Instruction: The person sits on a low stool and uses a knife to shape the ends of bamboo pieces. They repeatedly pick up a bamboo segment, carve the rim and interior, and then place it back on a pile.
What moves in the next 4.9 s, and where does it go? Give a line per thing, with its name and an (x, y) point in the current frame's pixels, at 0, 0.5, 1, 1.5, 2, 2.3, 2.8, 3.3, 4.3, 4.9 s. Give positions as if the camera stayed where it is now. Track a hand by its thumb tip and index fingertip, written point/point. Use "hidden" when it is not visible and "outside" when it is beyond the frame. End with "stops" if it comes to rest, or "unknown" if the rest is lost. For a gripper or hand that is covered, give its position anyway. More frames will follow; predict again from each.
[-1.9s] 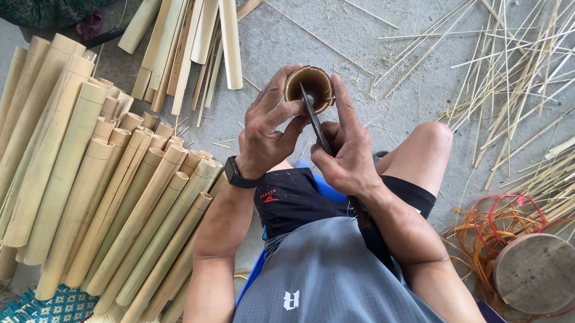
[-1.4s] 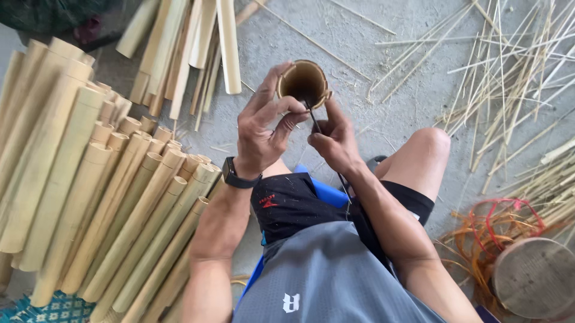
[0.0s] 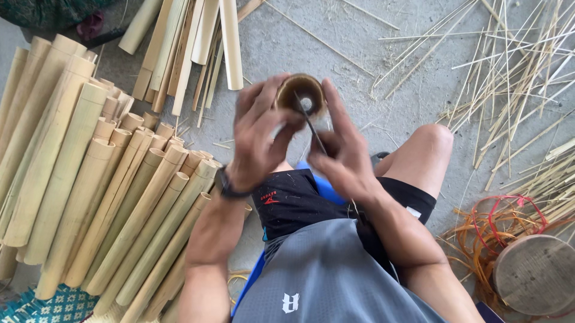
long dark knife: (329, 160) (332, 152) (329, 164) (330, 158) (328, 154) (332, 163) (343, 162) (346, 163) (340, 167) (351, 173)
bamboo tube with split rim: (302, 99) (303, 97) (304, 99) (300, 93) (288, 82) (278, 76) (288, 98) (299, 100) (303, 85) (323, 118)
left hand: (307, 121)/(299, 113) (308, 121)/(297, 113) (308, 121)/(303, 111) (306, 119)/(300, 110) (291, 93)/(275, 91) (280, 73)/(266, 69) (297, 93)/(282, 81) (294, 105)/(289, 97) (302, 99)/(311, 92) (328, 144)/(332, 134)
right hand: (313, 153)/(327, 80) (325, 155)/(336, 90) (320, 156)/(337, 84) (310, 140)/(319, 88) (303, 125)/(310, 86) (317, 145)/(322, 102) (327, 154)/(330, 105) (329, 155)/(338, 98) (319, 141)/(325, 119) (328, 146)/(327, 115)

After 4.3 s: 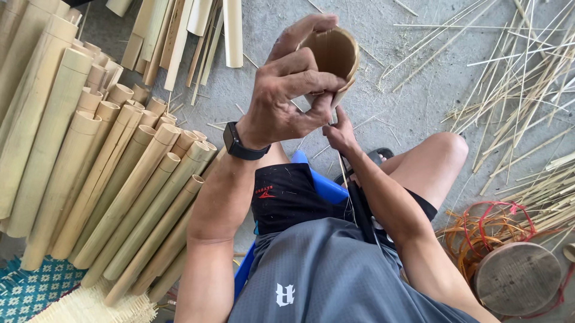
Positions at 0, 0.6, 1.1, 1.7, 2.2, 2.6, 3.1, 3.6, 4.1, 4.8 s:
long dark knife: (343, 157) (363, 175) (354, 175) (346, 159) (357, 163) (359, 151) (356, 143) (363, 135) (365, 144) (374, 137)
bamboo tube with split rim: (329, 76) (353, 127) (341, 134) (304, 93) (288, 82) (282, 111) (296, 112) (297, 112) (283, 101) (305, 94)
left hand: (325, 92)/(338, 87) (349, 148)/(357, 141) (358, 140)/(347, 127) (348, 79)/(333, 82) (342, 81)/(323, 89) (273, 100)/(262, 108) (284, 120)/(274, 131) (316, 114)/(303, 127) (320, 95)/(307, 108) (322, 92)/(305, 106)
right hand: (324, 128)/(334, 104) (342, 143)/(345, 109) (336, 166)/(349, 137) (330, 130)/(335, 139) (337, 130)/(342, 142) (341, 130)/(347, 136) (340, 122)/(345, 130) (345, 120)/(353, 131) (341, 141)/(344, 136) (368, 121)/(368, 124)

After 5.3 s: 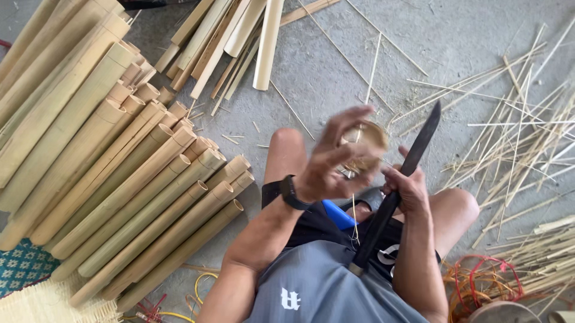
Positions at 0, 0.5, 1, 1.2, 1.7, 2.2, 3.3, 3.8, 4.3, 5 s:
long dark knife: (402, 179) (432, 182) (445, 212) (440, 208) (469, 200) (436, 185) (391, 183) (393, 190) (399, 203) (387, 187)
bamboo tube with split rim: (364, 148) (389, 87) (261, 90) (238, 90) (238, 90) (238, 90) (238, 90) hidden hidden hidden
whole pale bamboo tube: (124, 193) (124, 193) (124, 193) (124, 193) (124, 193) (124, 193) (88, 184) hidden hidden (406, 130)
left hand: (381, 171)/(370, 141) (398, 110)/(384, 56) (297, 67)/(285, 24) (255, 161)/(247, 141) (256, 196)/(243, 181) (254, 246)/(247, 235) (186, 154)/(175, 138) unknown
right hand: (388, 167)/(396, 151) (421, 171)/(421, 152) (443, 195)/(437, 184) (437, 194)/(431, 182) (466, 186)/(458, 174) (435, 171)/(426, 157) (388, 172)/(384, 181) (391, 170)/(389, 173) (401, 172)/(398, 156) (373, 169)/(410, 107)

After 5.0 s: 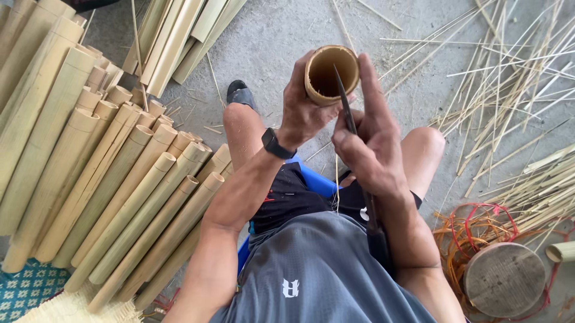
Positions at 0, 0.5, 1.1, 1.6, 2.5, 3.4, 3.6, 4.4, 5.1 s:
long dark knife: (359, 153) (364, 142) (351, 145) (344, 141) (335, 143) (328, 148) (328, 151) (331, 143) (332, 154)
whole pale bamboo tube: (330, 81) hidden (315, 62) (340, 41) (461, 29) (403, 53) (409, 53) (374, 38) (408, 13)
left hand: (350, 100)/(324, 53) (319, 96)/(297, 44) (329, 83)/(321, 69) (317, 99)/(312, 85) (315, 106)/(313, 92) (312, 110)/(306, 97) (313, 109)/(306, 98) (305, 107)/(301, 96) (308, 112)/(302, 103)
right hand: (341, 137)/(370, 61) (337, 121)/(360, 40) (335, 123)/(353, 63) (330, 133)/(353, 65) (322, 134)/(348, 58) (321, 142)/(342, 71) (321, 143)/(342, 70) (323, 145)/(333, 76) (316, 141)/(333, 58)

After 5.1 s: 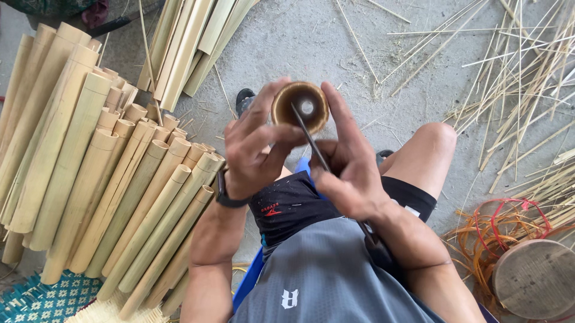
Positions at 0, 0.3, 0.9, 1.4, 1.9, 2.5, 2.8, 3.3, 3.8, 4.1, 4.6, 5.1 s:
long dark knife: (330, 172) (325, 162) (322, 164) (324, 160) (323, 162) (330, 170) (330, 162) (322, 166) (324, 163) (324, 167) (332, 181) (335, 171)
whole pale bamboo tube: (301, 108) (292, 95) (296, 100) (291, 93) (296, 101) (296, 106) (295, 99) (298, 106) (293, 100) (297, 105) (299, 118) (304, 104)
left hand: (305, 128)/(296, 121) (296, 122)/(287, 113) (302, 124)/(294, 114) (294, 119)/(285, 111) (304, 127)/(297, 116) (301, 130)/(292, 120) (301, 128)/(294, 121) (306, 128)/(296, 120) (296, 132)/(291, 125) (302, 131)/(294, 122) (305, 144)/(296, 132) (307, 137)/(299, 128)
right hand: (313, 160)/(326, 73) (311, 142)/(317, 79) (315, 160)/(329, 83) (312, 143)/(315, 82) (316, 158)/(330, 83) (310, 143)/(314, 89) (320, 159)/(325, 88) (314, 162)/(328, 84) (312, 147)/(320, 90) (318, 165)/(331, 91) (318, 172)/(325, 89) (317, 157)/(324, 84)

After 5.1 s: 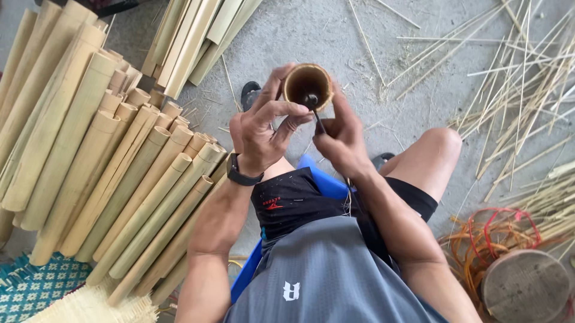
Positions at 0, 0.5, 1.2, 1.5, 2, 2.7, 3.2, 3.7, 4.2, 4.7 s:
long dark knife: (334, 157) (333, 147) (330, 163) (323, 150) (325, 150) (334, 159) (325, 152) (327, 151) (330, 154) (336, 169)
whole pale bamboo tube: (308, 90) (302, 85) (306, 101) (297, 83) (304, 88) (307, 92) (304, 93) (308, 93) (302, 86) (295, 79)
left hand: (310, 122)/(303, 112) (307, 113)/(301, 101) (312, 127)/(303, 116) (300, 110)/(294, 100) (307, 114)/(303, 105) (311, 113)/(305, 105) (308, 116)/(299, 109) (314, 115)/(310, 108) (303, 115)/(293, 102) (317, 96)/(300, 88)
right hand: (318, 143)/(328, 72) (324, 144)/(334, 72) (317, 154)/(331, 73) (314, 136)/(325, 74) (319, 148)/(339, 78) (315, 132)/(321, 75) (322, 148)/(338, 78) (322, 149)/(340, 72) (306, 121)/(310, 98) (316, 134)/(313, 123)

